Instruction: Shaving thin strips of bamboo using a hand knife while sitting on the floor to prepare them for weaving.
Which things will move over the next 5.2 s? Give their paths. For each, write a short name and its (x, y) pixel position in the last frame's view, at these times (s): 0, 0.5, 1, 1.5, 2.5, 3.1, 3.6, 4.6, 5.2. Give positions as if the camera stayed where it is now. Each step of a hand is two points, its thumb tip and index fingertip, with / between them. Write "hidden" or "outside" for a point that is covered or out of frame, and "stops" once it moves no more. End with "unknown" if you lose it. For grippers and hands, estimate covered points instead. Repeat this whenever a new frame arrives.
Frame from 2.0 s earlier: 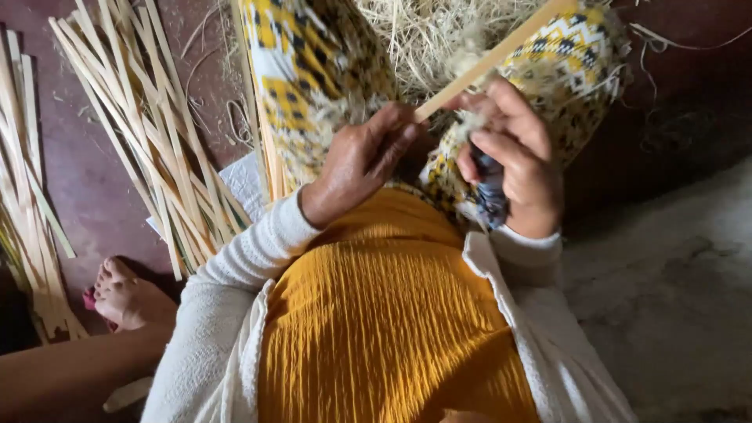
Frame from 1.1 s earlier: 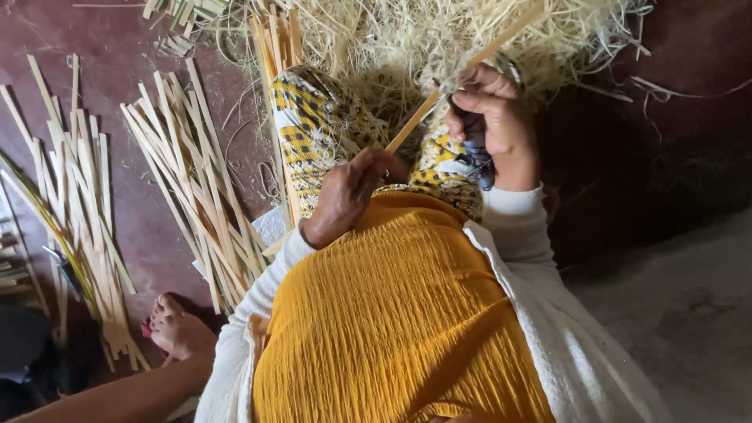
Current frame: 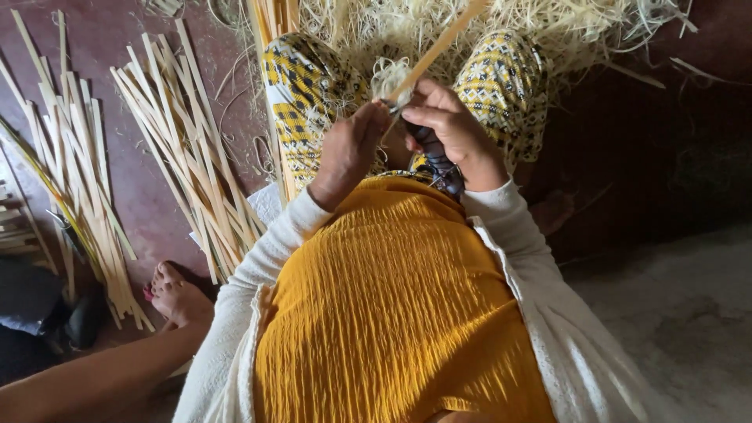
thin bamboo strip: (405, 87) (384, 122) (368, 158) (385, 102) (369, 141) (364, 150) (350, 101) (398, 71) (385, 119)
knife with dark cloth-wrapped handle: (431, 148) (436, 145) (498, 116) (436, 152) (458, 121) (467, 118) (468, 118) (432, 129) (464, 105)
left hand: (382, 117)/(383, 123) (373, 139)/(378, 149) (356, 172)/(360, 179) (370, 123)/(374, 126) (365, 150)/(369, 153) (361, 158)/(362, 158) (342, 125)/(351, 122) (374, 114)/(382, 120) (374, 138)/(381, 144)
right hand: (405, 117)/(395, 95) (410, 118)/(411, 105) (495, 57)/(494, 47) (408, 109)/(400, 87) (438, 82)/(445, 72) (447, 75)/(445, 56) (451, 64)/(438, 38) (403, 95)/(394, 78) (443, 59)/(449, 50)

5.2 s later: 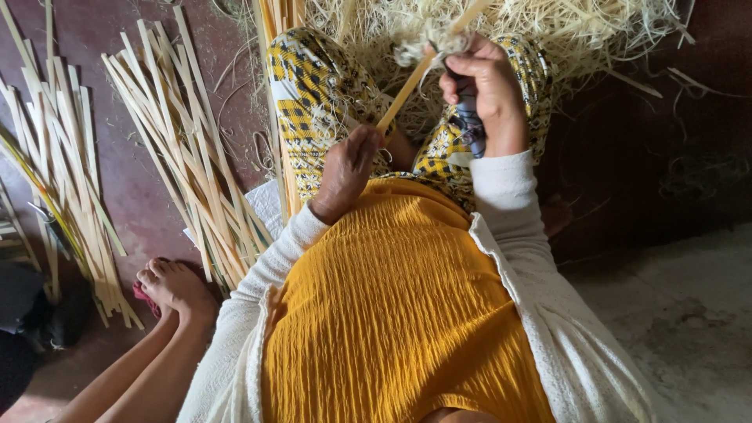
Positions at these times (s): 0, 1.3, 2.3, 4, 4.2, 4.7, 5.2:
thin bamboo strip: (388, 120) (362, 133) (388, 109) (286, 80) (389, 74) (413, 71) (429, 56)
knife with dark cloth-wrapped handle: (468, 108) (506, 100) (436, 135) (440, 146) (433, 136) (465, 119) (452, 134)
left hand: (377, 139)/(382, 144) (390, 182)/(364, 134) (374, 133)/(377, 135) (307, 70)/(303, 73) (343, 88)/(344, 88) (204, 106)/(196, 94) (384, 106)/(392, 110)
right hand: (448, 60)/(455, 52) (509, 37)/(507, 8) (410, 99)/(410, 84) (424, 93)/(425, 91) (419, 82)/(416, 83) (453, 66)/(459, 74) (434, 86)/(426, 77)

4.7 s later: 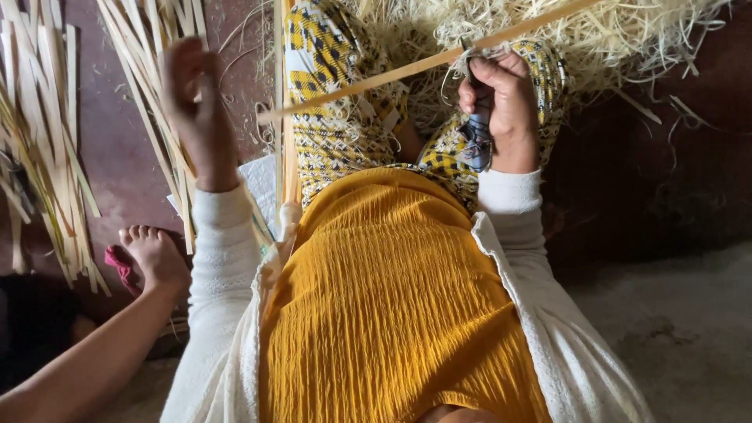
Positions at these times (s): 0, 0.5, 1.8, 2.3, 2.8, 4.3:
thin bamboo strip: (435, 60) (456, 46) (468, 52) (447, 49) (447, 59) (443, 92)
knife with dark cloth-wrapped handle: (479, 118) (468, 130) (472, 129) (451, 137) (471, 126) (520, 106)
left hand: (211, 59)/(204, 44) (402, 91)/(408, 96) (405, 104)/(399, 120) (400, 97)/(401, 109) (394, 115)/(396, 122) (372, 173)/(366, 173)
right hand: (477, 62)/(481, 71) (458, 78)/(451, 67) (465, 81)/(473, 73) (434, 89)/(440, 87) (460, 79)/(473, 70) (531, 48)/(544, 47)

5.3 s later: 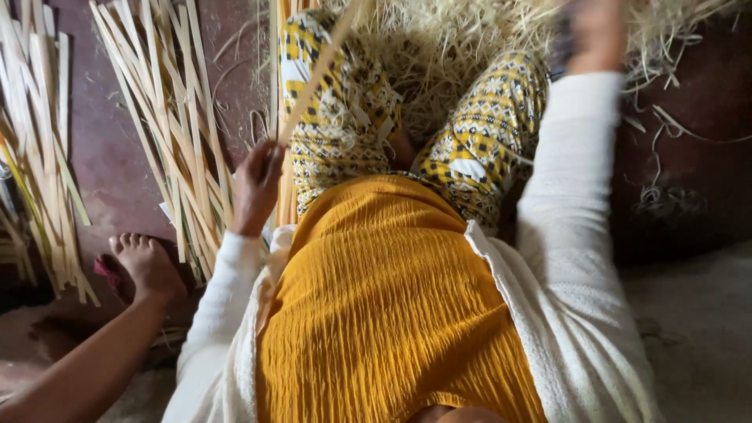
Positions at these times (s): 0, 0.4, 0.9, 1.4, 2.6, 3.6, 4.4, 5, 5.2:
thin bamboo strip: (317, 75) (369, 27) (425, 40) (429, 59) (412, 86) (408, 98) (388, 43) (421, 42) (425, 49)
knife with dark cloth-wrapped handle: (480, 97) (466, 89) (433, 115) (451, 110) (458, 105) (485, 94) (457, 116) (437, 116) (449, 109)
left hand: (281, 153)/(288, 152) (348, 86)/(356, 78) (392, 77)/(394, 75) (389, 100)/(389, 103) (357, 148)/(361, 147) (324, 182)/(328, 179) (365, 89)/(369, 84) (391, 83)/(392, 85) (386, 95)/(389, 99)

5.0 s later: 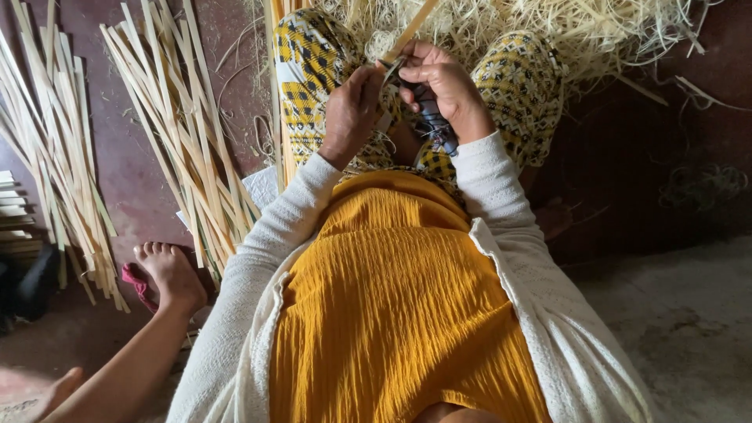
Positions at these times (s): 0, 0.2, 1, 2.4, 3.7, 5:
thin bamboo strip: (407, 35) (411, 41) (402, 66) (408, 87) (411, 60) (394, 90)
knife with dark cloth-wrapped handle: (429, 110) (441, 102) (454, 96) (500, 62) (431, 135) (431, 128)
left hand: (380, 81)/(381, 82) (375, 93)/(379, 96) (359, 136)/(367, 136) (339, 191)/(337, 185) (389, 104)/(400, 111) (396, 105)/(389, 129)
right hand: (402, 71)/(393, 53) (414, 58)/(411, 46) (434, 46)/(435, 32) (494, 9)/outside (405, 101)/(394, 56) (405, 99)/(397, 85)

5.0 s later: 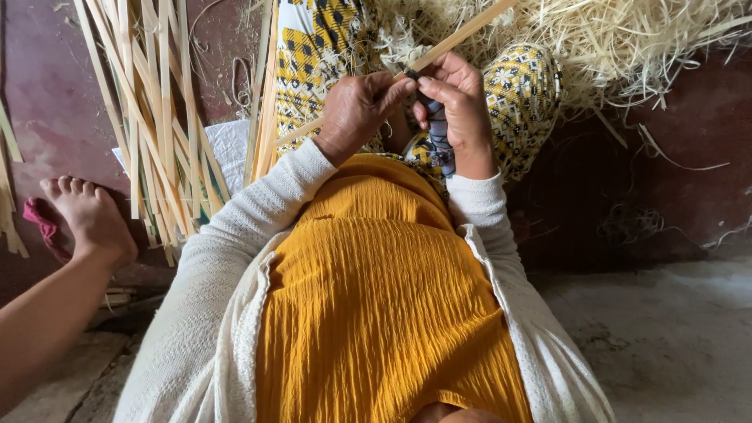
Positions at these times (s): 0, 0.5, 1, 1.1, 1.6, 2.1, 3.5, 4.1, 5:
thin bamboo strip: (411, 71) (410, 88) (428, 45) (429, 45) (428, 60) (417, 88) (436, 43) (427, 71) (378, 61)
knife with dark cloth-wrapped handle: (437, 122) (485, 104) (436, 124) (437, 124) (461, 112) (506, 87) (466, 103) (492, 90) (511, 83)
left hand: (410, 87)/(392, 110) (382, 108)/(367, 132) (405, 76)/(408, 81) (410, 79)/(409, 81) (402, 86)/(390, 109) (377, 123)/(372, 137) (407, 72)/(405, 76) (389, 109)/(386, 115) (342, 107)/(344, 105)
right hand: (420, 83)/(416, 67) (485, 50)/(487, 37) (419, 79)/(422, 55) (420, 78)/(421, 51) (451, 62)/(454, 50) (516, 30)/(524, 22) (453, 57)/(459, 42) (493, 36)/(497, 20) (518, 14)/outside

